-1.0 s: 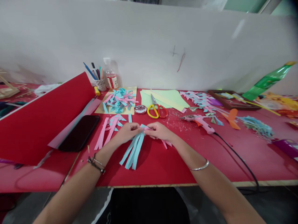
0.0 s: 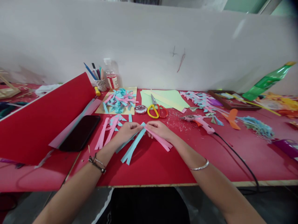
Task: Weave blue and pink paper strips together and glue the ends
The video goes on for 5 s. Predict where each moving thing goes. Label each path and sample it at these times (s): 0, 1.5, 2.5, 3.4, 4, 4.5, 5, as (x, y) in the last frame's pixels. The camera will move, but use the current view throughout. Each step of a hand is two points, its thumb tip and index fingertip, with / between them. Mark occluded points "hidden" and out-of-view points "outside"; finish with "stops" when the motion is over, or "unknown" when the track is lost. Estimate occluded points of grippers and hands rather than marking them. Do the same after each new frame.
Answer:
woven blue and pink paper strips: (139, 137) (142, 142) (142, 142) (142, 143) (143, 143) (143, 146) (140, 153)
single light blue paper strip: (130, 119) (130, 119) (130, 119) (130, 119) (130, 119) (130, 119) (140, 109)
left hand: (144, 126)/(137, 133) (143, 130)/(142, 131) (143, 129)/(142, 132) (143, 129)/(142, 132) (143, 130)/(142, 133) (145, 133)/(143, 135) (145, 140)/(142, 141)
right hand: (145, 126)/(147, 132) (144, 130)/(149, 135) (144, 134)/(148, 137) (144, 136)/(149, 138) (144, 131)/(147, 135) (146, 121)/(142, 123) (135, 125)/(132, 126)

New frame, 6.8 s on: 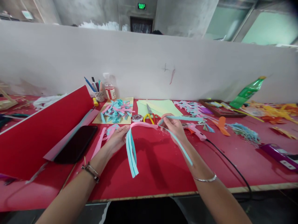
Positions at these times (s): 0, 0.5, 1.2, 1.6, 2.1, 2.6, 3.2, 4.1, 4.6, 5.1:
woven blue and pink paper strips: (130, 139) (129, 138) (132, 142) (134, 142) (138, 148) (138, 152) (137, 152) (137, 147) stops
single light blue paper strip: (165, 119) (161, 123) (158, 125) (157, 125) (155, 127) (158, 124) (160, 123) (161, 124) (156, 128) (158, 127)
left hand: (131, 128)/(130, 131) (131, 127)/(130, 130) (134, 130)/(132, 133) (135, 130)/(133, 133) (139, 135)/(138, 138) (140, 139)/(140, 141) (138, 139)/(139, 140) (136, 135)/(135, 138) stops
right hand: (164, 118)/(163, 119) (159, 123)/(158, 122) (156, 126)/(154, 125) (156, 124)/(153, 125) (153, 128)/(150, 129) (157, 123)/(154, 124) (158, 125)/(157, 123) (157, 125)/(155, 129) (153, 128)/(151, 134) (154, 126)/(153, 133)

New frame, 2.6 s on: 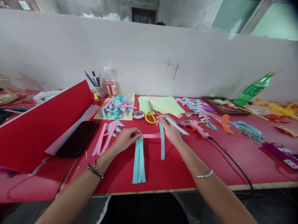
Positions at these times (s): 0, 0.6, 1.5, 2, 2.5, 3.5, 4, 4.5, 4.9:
single light blue paper strip: (161, 120) (162, 119) (164, 120) (158, 124) (160, 124) (157, 127) (153, 129) (152, 130) (151, 131)
left hand: (142, 135)/(141, 138) (140, 135)/(140, 137) (138, 131)/(137, 134) (138, 132)/(138, 134) (138, 132)/(138, 134) (139, 134)/(144, 134) (139, 131)/(141, 135) (140, 135)/(137, 137) (142, 135)/(144, 132)
right hand: (160, 120)/(156, 120) (160, 121)/(159, 120) (159, 121)/(157, 126) (154, 125)/(152, 130) (156, 123)/(154, 129) (153, 129)/(150, 139) (151, 133)/(146, 123) (151, 127)/(146, 130) (148, 130)/(145, 134)

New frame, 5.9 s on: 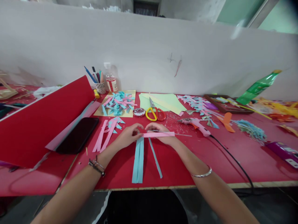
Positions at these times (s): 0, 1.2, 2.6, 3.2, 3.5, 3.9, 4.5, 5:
woven blue and pink paper strips: (140, 147) (138, 148) (138, 145) (138, 145) (138, 145) (138, 145) (136, 141) (137, 139)
single light blue paper strip: (149, 133) (148, 130) (148, 145) (152, 144) (152, 144) (154, 145) (150, 143) (146, 143)
left hand: (143, 135)/(144, 130) (141, 135)/(142, 133) (141, 133)/(140, 132) (140, 132)/(141, 132) (141, 132)/(141, 131) (141, 132)/(141, 130) (145, 135)/(143, 124) (142, 133)/(140, 120)
right hand: (148, 133)/(146, 130) (148, 131)/(143, 131) (152, 137)/(150, 138) (154, 132)/(151, 133) (152, 134)/(149, 135) (150, 133)/(150, 136) (149, 130)/(149, 133) (148, 130)/(149, 133)

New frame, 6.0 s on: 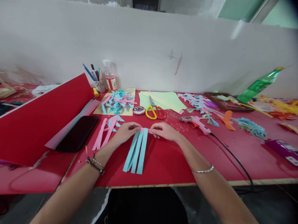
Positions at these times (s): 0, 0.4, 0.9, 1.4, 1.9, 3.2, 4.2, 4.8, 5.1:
woven blue and pink paper strips: (137, 141) (142, 146) (141, 153) (141, 153) (143, 153) (144, 156) (143, 159) stops
single light blue paper strip: (144, 142) (149, 148) (148, 153) (149, 154) (150, 154) (153, 156) (150, 161) stops
left hand: (140, 128)/(141, 129) (140, 133)/(141, 135) (139, 139)/(139, 140) (138, 140)/(139, 141) (140, 139)/(140, 140) (140, 148)/(138, 144) (141, 147)/(140, 144) (140, 148)/(138, 145) (139, 149)/(136, 145)
right hand: (150, 131)/(152, 135) (154, 133)/(154, 136) (146, 138)/(144, 135) (145, 141)/(141, 138) (146, 139)/(143, 139) (149, 143)/(148, 140) (147, 145)/(144, 143) (147, 145)/(144, 142) (147, 145)/(141, 143)

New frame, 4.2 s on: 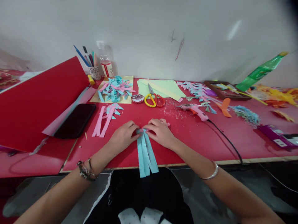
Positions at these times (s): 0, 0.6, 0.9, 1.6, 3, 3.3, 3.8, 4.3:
woven blue and pink paper strips: (142, 144) (142, 144) (142, 144) (142, 145) (139, 119) (138, 122) stops
single light blue paper strip: (149, 146) (149, 146) (149, 146) (148, 147) (144, 124) (145, 127) (142, 126) (142, 127)
left hand: (140, 133)/(139, 131) (139, 134)/(137, 132) (139, 135)/(135, 132) (139, 135)/(137, 133) (139, 108)/(138, 118) (142, 111)/(139, 119) (140, 112)/(139, 117) (140, 111)/(140, 114)
right hand: (146, 131)/(143, 129) (146, 131)/(143, 129) (146, 131)/(140, 129) (146, 132)/(145, 130) (146, 109)/(148, 115) (145, 111)/(147, 116) stops

